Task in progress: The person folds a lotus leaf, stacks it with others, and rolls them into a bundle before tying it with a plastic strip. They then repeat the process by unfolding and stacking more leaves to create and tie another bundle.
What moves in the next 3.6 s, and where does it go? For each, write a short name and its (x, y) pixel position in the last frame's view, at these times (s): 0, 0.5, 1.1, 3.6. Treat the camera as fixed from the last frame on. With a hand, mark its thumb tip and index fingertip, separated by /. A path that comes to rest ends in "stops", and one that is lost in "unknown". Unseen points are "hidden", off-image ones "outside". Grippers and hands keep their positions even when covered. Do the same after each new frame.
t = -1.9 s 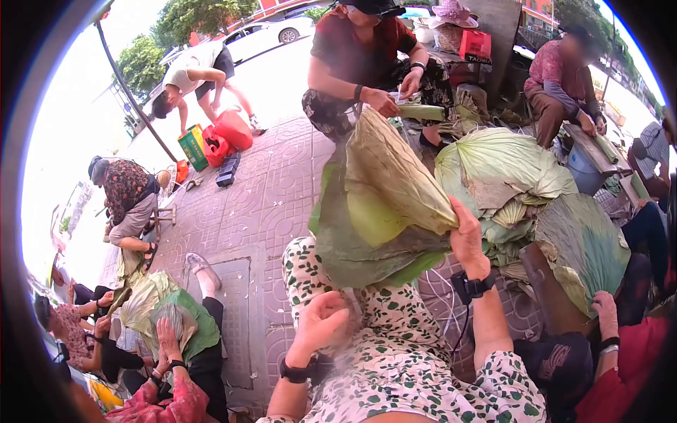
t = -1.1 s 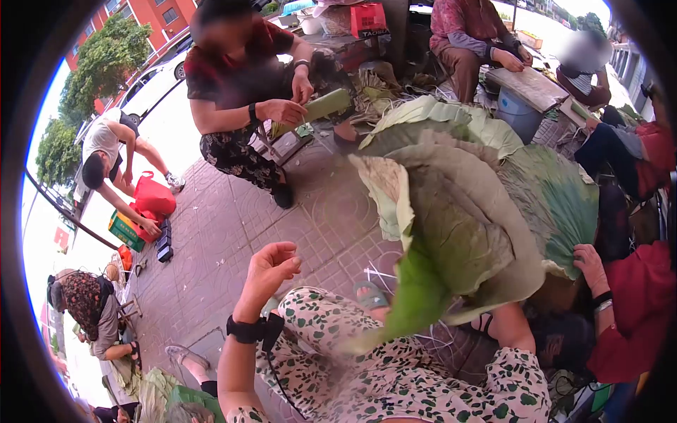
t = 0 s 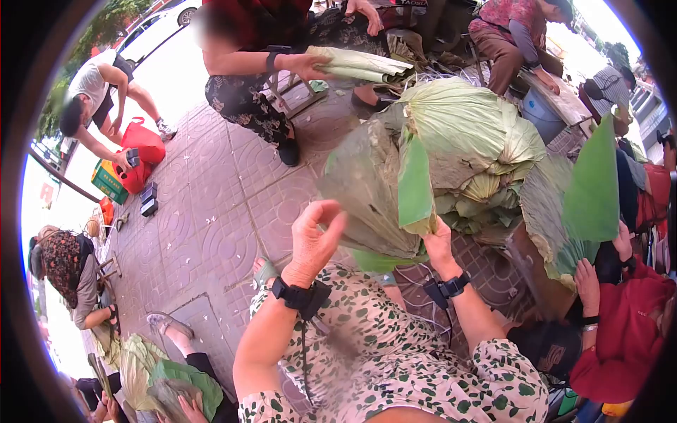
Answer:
stack of lotus leaves: (381, 196) (372, 187) (478, 209) (524, 192)
left hand: (341, 215)/(336, 207) (376, 238)/(371, 212) (381, 250)/(379, 222) (352, 251)/(352, 249)
right hand: (417, 225)/(418, 210) (406, 218)/(396, 209) (515, 243)/(517, 226) (596, 183)/(592, 170)

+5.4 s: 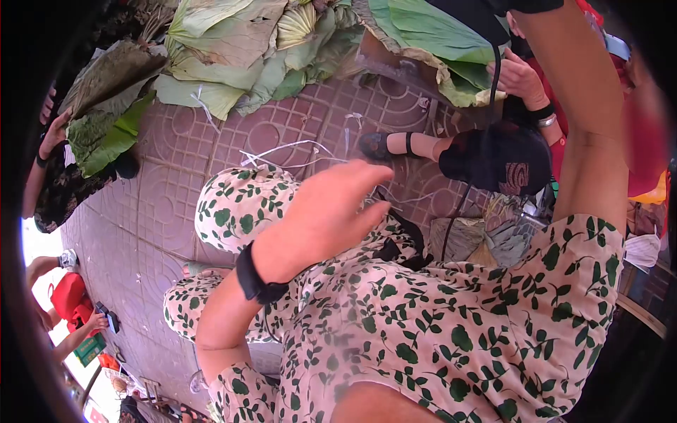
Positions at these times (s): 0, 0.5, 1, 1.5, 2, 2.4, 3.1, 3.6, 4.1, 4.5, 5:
white plastic strip: (301, 144) (301, 144) (301, 144) (301, 144) (301, 144) (301, 144) (301, 144) (301, 144) (301, 144) (301, 144) (255, 135)

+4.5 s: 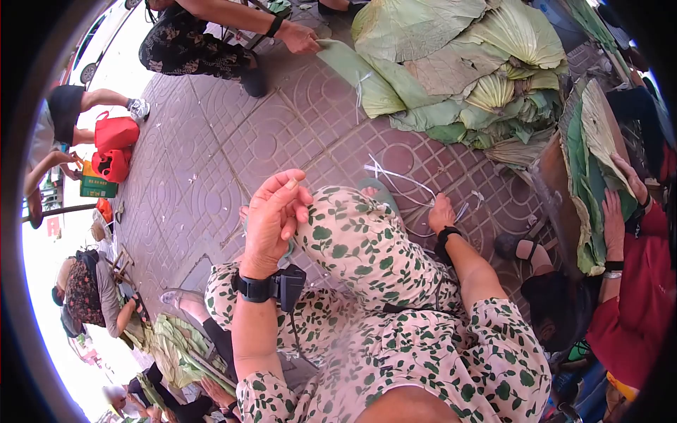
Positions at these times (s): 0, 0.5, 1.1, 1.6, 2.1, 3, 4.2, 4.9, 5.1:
white plastic strip: (415, 183) (405, 159) (259, 183) (258, 190) (288, 188) (292, 192) (239, 227) (296, 195) (292, 190)
white plastic strip: hidden hidden hidden hidden hidden hidden (455, 221) (338, 172) (291, 188)
left hand: (290, 180)/(301, 174) (274, 191)/(279, 184) (244, 191)/(268, 183) (214, 192)/(235, 188) (278, 194)/(310, 200) (285, 202)/(303, 200) (230, 211)/(239, 201) (275, 191)/(297, 176) (274, 189)/(298, 171)
right hand: (435, 207)/(438, 199) (400, 169)/(399, 171) (270, 219)/(268, 214) (312, 212)/(309, 207) (269, 194)/(272, 176) (279, 206)/(275, 197) (411, 222)/(413, 220) (346, 205)/(351, 199) (340, 229)/(343, 222)

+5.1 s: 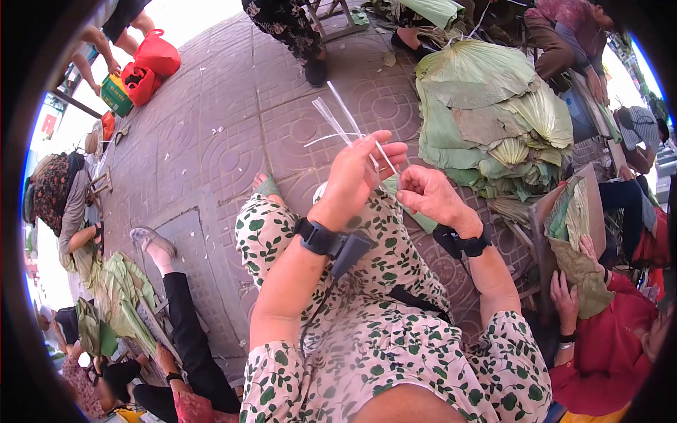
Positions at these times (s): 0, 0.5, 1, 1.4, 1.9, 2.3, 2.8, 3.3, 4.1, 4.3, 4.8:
white plastic strip: (362, 153) (362, 154) (374, 159) (376, 156) (369, 156) (366, 160) (371, 158) (372, 161) (365, 160) (370, 160) (372, 166)
white plastic strip: (376, 146) (376, 144) (407, 152) (406, 148) (379, 149) (373, 153) (391, 146) (384, 150) (372, 147) (376, 148) (377, 157)
white plastic strip: hidden hidden (437, 255) (437, 255) (437, 255) (437, 255) (437, 255) (437, 255) (417, 249) (414, 248) (452, 182)
left hand: (371, 136)/(390, 135) (372, 137)/(384, 139) (378, 138)/(392, 140) (378, 137)/(393, 138) (374, 139)/(387, 140) (371, 141)/(384, 142) (375, 139)/(389, 140) (375, 141)/(388, 141) (371, 144)/(381, 147) (375, 144)/(386, 148) (381, 150)/(393, 153)
right hand: (400, 195)/(404, 191) (432, 203)/(432, 199) (438, 282)/(441, 276) (438, 279)/(439, 277) (448, 231)/(448, 233) (429, 241)/(431, 238) (418, 270)/(421, 266) (431, 253)/(431, 253) (407, 254)/(410, 248) (412, 250)/(412, 249) (445, 189)/(445, 191)

